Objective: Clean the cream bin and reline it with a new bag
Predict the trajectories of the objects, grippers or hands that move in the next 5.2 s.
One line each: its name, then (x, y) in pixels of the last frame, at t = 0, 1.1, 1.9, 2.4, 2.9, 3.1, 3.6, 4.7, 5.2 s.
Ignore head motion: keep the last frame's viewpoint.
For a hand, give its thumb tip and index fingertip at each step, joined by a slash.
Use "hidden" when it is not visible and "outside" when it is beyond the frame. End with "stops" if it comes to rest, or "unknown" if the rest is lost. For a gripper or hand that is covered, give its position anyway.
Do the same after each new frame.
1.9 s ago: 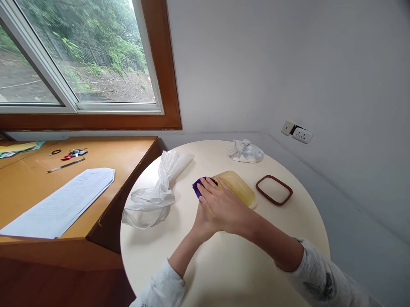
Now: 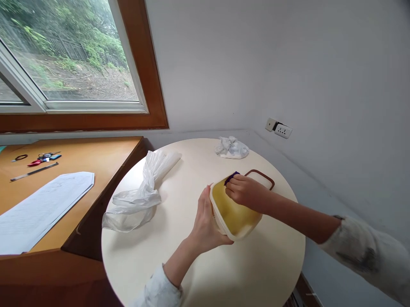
cream plastic bin: (235, 210) (231, 203) (229, 209) (231, 210) (231, 212) (227, 210) (224, 203) (202, 179) (205, 169)
purple cloth: (231, 177) (218, 218) (225, 219) (219, 216) (214, 212) (209, 199) (224, 171) (256, 194) (256, 196)
brown square bin rim: (259, 180) (259, 180) (259, 180) (259, 180) (259, 180) (259, 180) (259, 180) (254, 181) (251, 179)
left hand: (234, 235)/(207, 186) (234, 238)/(203, 188) (229, 239)/(206, 190) (230, 240)/(207, 189) (227, 243)/(206, 188) (226, 238)/(200, 187) (224, 230)/(193, 186) (200, 196)/(179, 175) (206, 184)/(192, 170)
right hand: (234, 189)/(233, 196) (222, 228)/(210, 221) (230, 229)/(235, 223) unknown

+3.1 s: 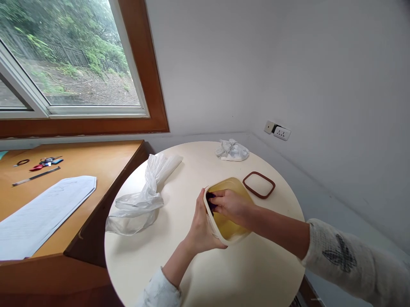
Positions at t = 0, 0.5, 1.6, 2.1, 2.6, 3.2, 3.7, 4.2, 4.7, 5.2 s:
cream plastic bin: (229, 211) (225, 205) (204, 181) (206, 171) (207, 162) stops
purple cloth: (211, 201) (225, 174) (257, 196) (256, 198) (254, 196) (239, 217) (235, 220) (219, 183) (201, 199) (196, 214)
brown square bin rim: (259, 185) (259, 185) (255, 183) (251, 180) (249, 179) (230, 195) (214, 207) (213, 208) stops
left hand: (228, 240)/(202, 189) (225, 232)/(195, 189) (202, 199)/(181, 178) (208, 187)/(193, 173) (207, 178)/(195, 168) (202, 196)/(203, 193) (206, 201)/(206, 196) (204, 202)/(205, 197) (193, 194)/(203, 198) (193, 195)/(202, 198)
right hand: (208, 200)/(206, 200) (234, 173)/(228, 167) (255, 195)/(253, 194) (252, 195)/(250, 194) (250, 193)/(248, 192) (234, 213)/(231, 211) (235, 204)/(228, 204) (219, 185)/(217, 179) (202, 202)/(195, 193) (198, 217)/(189, 213)

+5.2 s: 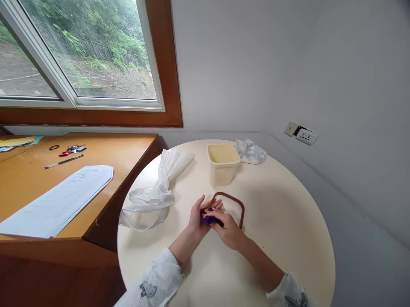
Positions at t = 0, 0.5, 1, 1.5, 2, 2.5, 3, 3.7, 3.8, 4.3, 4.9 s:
purple cloth: (209, 217) (217, 231) (240, 235) (266, 203) (214, 201) (221, 203) (235, 203) (228, 209) (226, 210) (232, 205) (225, 210)
brown square bin rim: (227, 213) (228, 212) (228, 213) (228, 217) (230, 222) (230, 227) (226, 216) (227, 235) (226, 235) (220, 211) (212, 200)
left hand: (207, 196)/(215, 200) (216, 204)/(216, 196) (216, 205)/(216, 194) (216, 201)/(220, 202) (220, 203)/(214, 209) (220, 201)/(214, 208) (217, 197)/(213, 204) (218, 200)/(219, 211) (220, 202)/(218, 211) (208, 192)/(207, 200) (196, 190)/(197, 201)
right hand: (211, 222)/(202, 216) (221, 227)/(215, 234) (245, 234)/(238, 241) (272, 200)/(269, 195) (213, 203)/(205, 201) (225, 200)/(217, 194) (238, 202)/(232, 195) (233, 206)/(224, 201) (231, 206)/(223, 200) (234, 204)/(228, 198) (225, 207)/(221, 202)

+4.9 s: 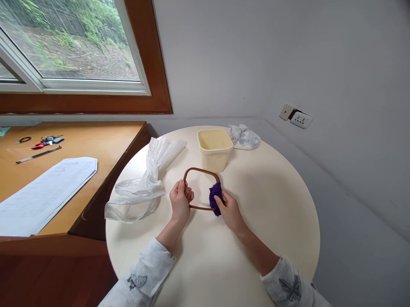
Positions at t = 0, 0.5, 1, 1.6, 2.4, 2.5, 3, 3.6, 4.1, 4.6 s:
purple cloth: (216, 198) (216, 198) (219, 201) (245, 185) (239, 191) (240, 191) (243, 191) (246, 191) (243, 186) (251, 170)
right hand: (216, 195)/(213, 190) (213, 198)/(212, 189) (218, 204)/(212, 193) (242, 186)/(245, 179) (239, 193)/(243, 182) (241, 191)/(244, 183) (247, 183)/(250, 178) (256, 183)/(255, 176) (244, 188)/(238, 183) (243, 176)/(248, 167)

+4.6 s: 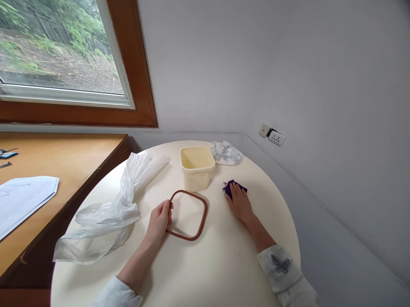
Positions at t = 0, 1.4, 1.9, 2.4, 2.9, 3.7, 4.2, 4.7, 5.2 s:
purple cloth: (234, 188) (239, 182) stops
brown square bin rim: (186, 215) (192, 226) (194, 228) (196, 228) (204, 227) (255, 208) (260, 214) stops
left hand: (170, 200)/(172, 210) (177, 205)/(179, 216) (184, 210)/(185, 222) (185, 211)/(187, 223) (186, 211)/(188, 221) (183, 210)/(185, 220) (179, 213)/(180, 223) (141, 209)/(129, 187) (125, 224)/(132, 205)
right hand: (227, 194)/(232, 184) (185, 258)/(187, 221) (182, 257)/(191, 212) (185, 255)/(197, 208) (197, 248)/(206, 208) (244, 210)/(259, 197) (250, 214)/(254, 205) (258, 215)/(255, 208) (257, 218)/(255, 212)

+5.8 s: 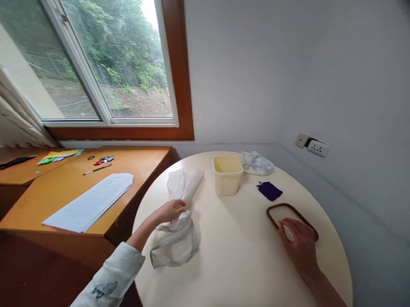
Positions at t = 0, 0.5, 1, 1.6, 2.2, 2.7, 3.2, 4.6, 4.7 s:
purple cloth: (270, 190) (270, 190) (270, 190) (268, 190) (260, 199) (222, 218) (230, 246) (252, 220) (258, 228)
brown square bin rim: (292, 223) (287, 219) (251, 234) (246, 233) (248, 233) (247, 230) (245, 228) (244, 233) (244, 233)
left hand: (187, 208)/(187, 208) (223, 216)/(223, 212) (237, 219)/(238, 214) (227, 209)/(233, 211) (225, 207)/(236, 210) (220, 206)/(231, 207) (229, 212)/(233, 208) stops
right hand: (281, 227)/(280, 224) (279, 229)/(276, 228) (263, 220)/(258, 217) (266, 187)/(266, 187) (258, 199)/(254, 198) (223, 222)/(218, 207) (235, 257)/(220, 235) (260, 229)/(245, 211) (267, 238)/(252, 216)

